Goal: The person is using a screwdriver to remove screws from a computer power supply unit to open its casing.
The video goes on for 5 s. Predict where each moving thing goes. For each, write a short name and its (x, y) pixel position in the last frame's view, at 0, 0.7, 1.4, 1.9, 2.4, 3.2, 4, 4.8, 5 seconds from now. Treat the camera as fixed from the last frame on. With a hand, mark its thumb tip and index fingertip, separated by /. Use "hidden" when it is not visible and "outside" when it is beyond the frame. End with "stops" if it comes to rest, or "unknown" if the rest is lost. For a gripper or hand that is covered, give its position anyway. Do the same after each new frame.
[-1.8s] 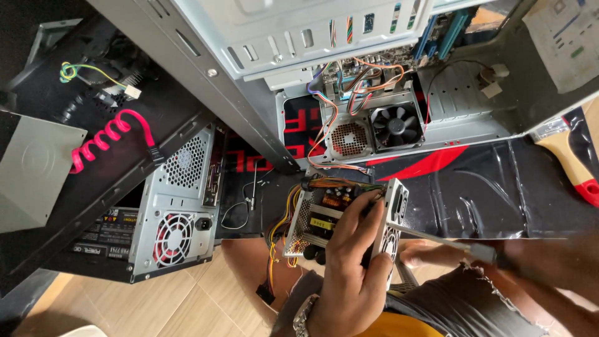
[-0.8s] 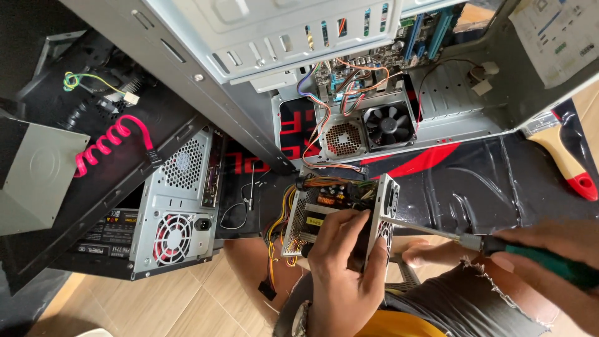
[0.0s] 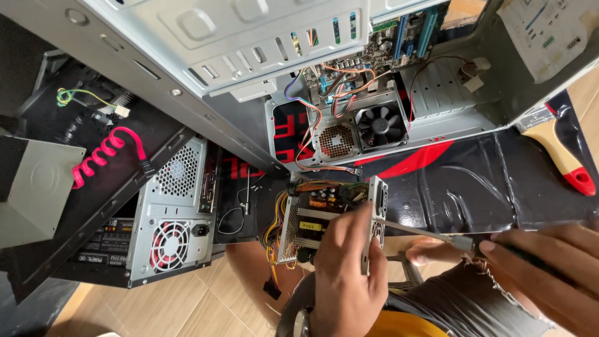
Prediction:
open power supply unit: (332, 223) (336, 218) (339, 216) (339, 216) (339, 216) (326, 237) (318, 235) (329, 229) (333, 232)
green-handled screwdriver: (475, 246) (555, 229) (479, 246) (474, 242) (470, 239) (489, 281) (448, 271) (452, 250) (455, 234)
left hand: (373, 238)/(368, 205) (389, 214)/(390, 203) (277, 203)/(277, 202) (253, 197)/(253, 196) (403, 270)/(344, 210) (335, 264)/(336, 230) (336, 264)/(336, 229) (351, 262)/(348, 229) (350, 254)/(347, 222)
right hand: (495, 267)/(486, 245) (511, 259)/(510, 240) (467, 260)/(473, 251) unknown

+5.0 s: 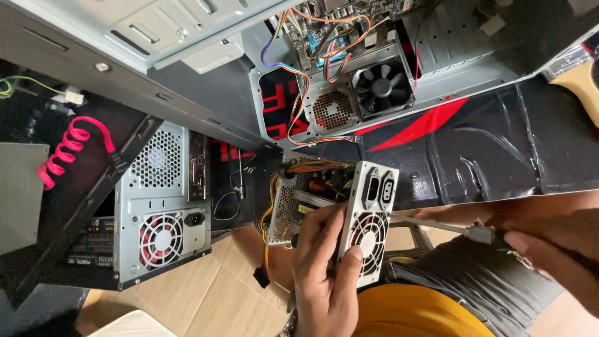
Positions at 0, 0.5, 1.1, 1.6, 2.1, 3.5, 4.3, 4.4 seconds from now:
open power supply unit: (333, 217) (331, 217) (327, 208) (338, 197) (347, 193) (309, 204) (319, 215) (317, 217)
green-handled screwdriver: (492, 237) (489, 231) (486, 209) (477, 183) (491, 175) (474, 136) stops
left hand: (353, 245)/(348, 207) (345, 240)/(345, 202) (352, 231)/(345, 195) (387, 214)/(375, 179) (411, 200)/(396, 175) (257, 228)/(248, 215) (331, 247)/(315, 213) (307, 254)/(297, 217)
right hand: (487, 240)/(422, 215) (506, 248)/(454, 215) (515, 225)/(472, 202) (499, 190)/(500, 172) (516, 184)/(516, 166) unknown

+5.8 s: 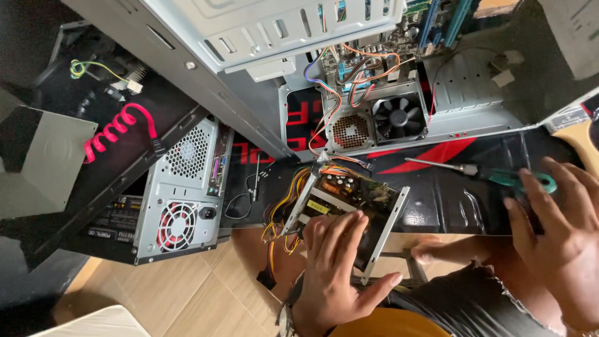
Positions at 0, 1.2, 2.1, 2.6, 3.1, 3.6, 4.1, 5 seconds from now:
open power supply unit: (346, 217) (355, 204) (343, 199) (355, 199) (362, 202) (367, 198) (372, 197) (375, 200)
green-handled screwdriver: (481, 171) (477, 263) (495, 264) (485, 262) (478, 263) (468, 265) (467, 265) (471, 261)
left hand: (399, 272)/(368, 219) (392, 237)/(393, 186) (378, 238)/(386, 188) (389, 230)/(397, 193) (395, 229)/(401, 197) (404, 219)/(409, 184) (404, 217)/(406, 193) (405, 218)/(408, 193)
right hand: (512, 197)/(525, 175) (495, 285)/(495, 254) (519, 273)/(492, 253) (503, 275)/(501, 245) (512, 299)/(492, 268) (492, 267)/(484, 280) (489, 275)/(489, 250) (488, 273)/(498, 250)

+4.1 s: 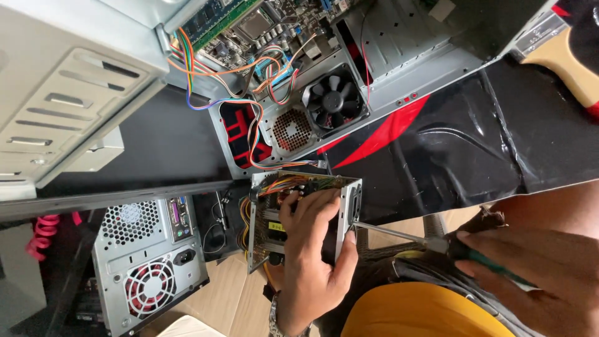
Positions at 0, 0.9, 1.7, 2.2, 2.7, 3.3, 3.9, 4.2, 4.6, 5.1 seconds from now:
open power supply unit: (305, 223) (310, 226) (307, 225) (287, 246) (263, 266) (275, 256) (285, 242) stops
green-handled screwdriver: (451, 247) (454, 247) (458, 245) (438, 275) (441, 272) (443, 260) (442, 253) (440, 252) (441, 244) (439, 260)
left hand: (349, 232)/(344, 205) (351, 234)/(346, 205) (351, 235)/(346, 204) (315, 257)/(308, 214) (295, 269)/(282, 227) (322, 257)/(312, 219) (336, 244)/(330, 209) stops
right hand: (467, 266)/(463, 235) (462, 270)/(468, 241) (475, 267)/(468, 236) (484, 299)/(469, 261) (483, 309)/(474, 274) (474, 292)/(467, 249) (463, 261)/(442, 235) (461, 280)/(449, 230) (472, 281)/(458, 246) (451, 289)/(450, 255)

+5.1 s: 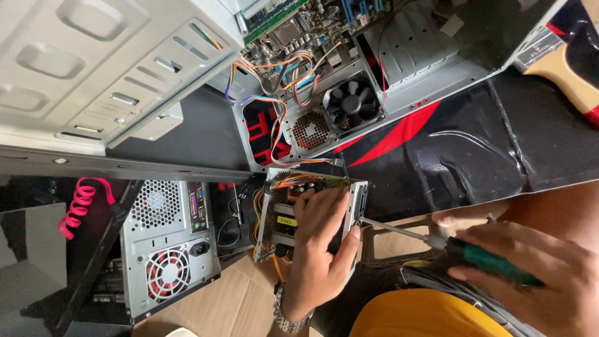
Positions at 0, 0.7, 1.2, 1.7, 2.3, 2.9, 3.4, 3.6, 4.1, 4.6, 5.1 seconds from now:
open power supply unit: (310, 222) (308, 223) (309, 223) (309, 223) (312, 225) (312, 226) (310, 222) (310, 222) (312, 224) (308, 225) (295, 225)
green-handled screwdriver: (452, 245) (450, 247) (451, 241) (452, 241) (457, 247) (454, 244) (448, 245) (453, 239) (456, 241) (413, 211) (390, 200)
left hand: (355, 225)/(352, 190) (355, 226)/(351, 191) (354, 226)/(351, 192) (354, 227)/(350, 192) (357, 227)/(353, 189) (357, 224)/(352, 188) (356, 224)/(347, 188) (359, 222)/(360, 198) (358, 218)/(364, 208) (365, 241)/(339, 203) (355, 249)/(334, 214)
right hand: (464, 272)/(463, 240) (482, 278)/(458, 243) (480, 311)/(464, 247) (460, 265)/(462, 240) (472, 266)/(470, 254) (462, 267)/(461, 233) (469, 264)/(452, 223) (460, 261)/(452, 233) (462, 262)/(463, 241) (385, 235)/(387, 239) (359, 217)/(364, 227)

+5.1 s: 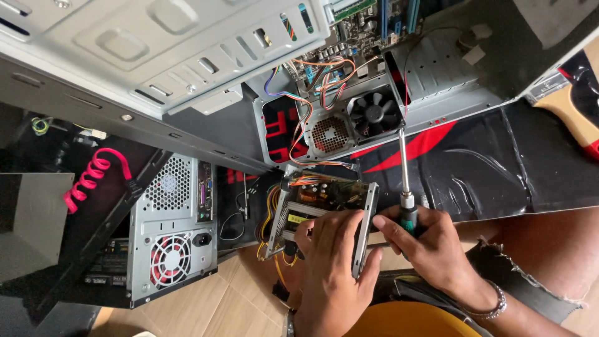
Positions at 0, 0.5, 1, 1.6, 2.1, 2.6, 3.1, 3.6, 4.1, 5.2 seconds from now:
open power supply unit: (322, 220) (321, 221) (325, 223) (332, 218) (336, 212) (335, 210) (339, 206) stops
green-handled screwdriver: (408, 208) (458, 184) (516, 162) (461, 261) (461, 249) (460, 252) (470, 236) (470, 241) (469, 239) (472, 259)
left hand: (379, 248)/(363, 212) (378, 248)/(363, 216) (385, 230)/(363, 196) (380, 231)/(380, 200) (381, 227)/(385, 197) (386, 221)/(384, 193) (386, 217)/(385, 194) (388, 217)/(387, 195) (386, 217)/(385, 194) (382, 220)/(381, 199)
right hand: (376, 221)/(379, 232) (441, 190)/(458, 200) (501, 178)/(544, 193) (473, 285)/(467, 249) (475, 268)/(465, 239) (482, 251)/(453, 258) (483, 257)/(482, 229) (482, 260)/(480, 238) (493, 249)/(486, 229) (502, 268)/(488, 245)

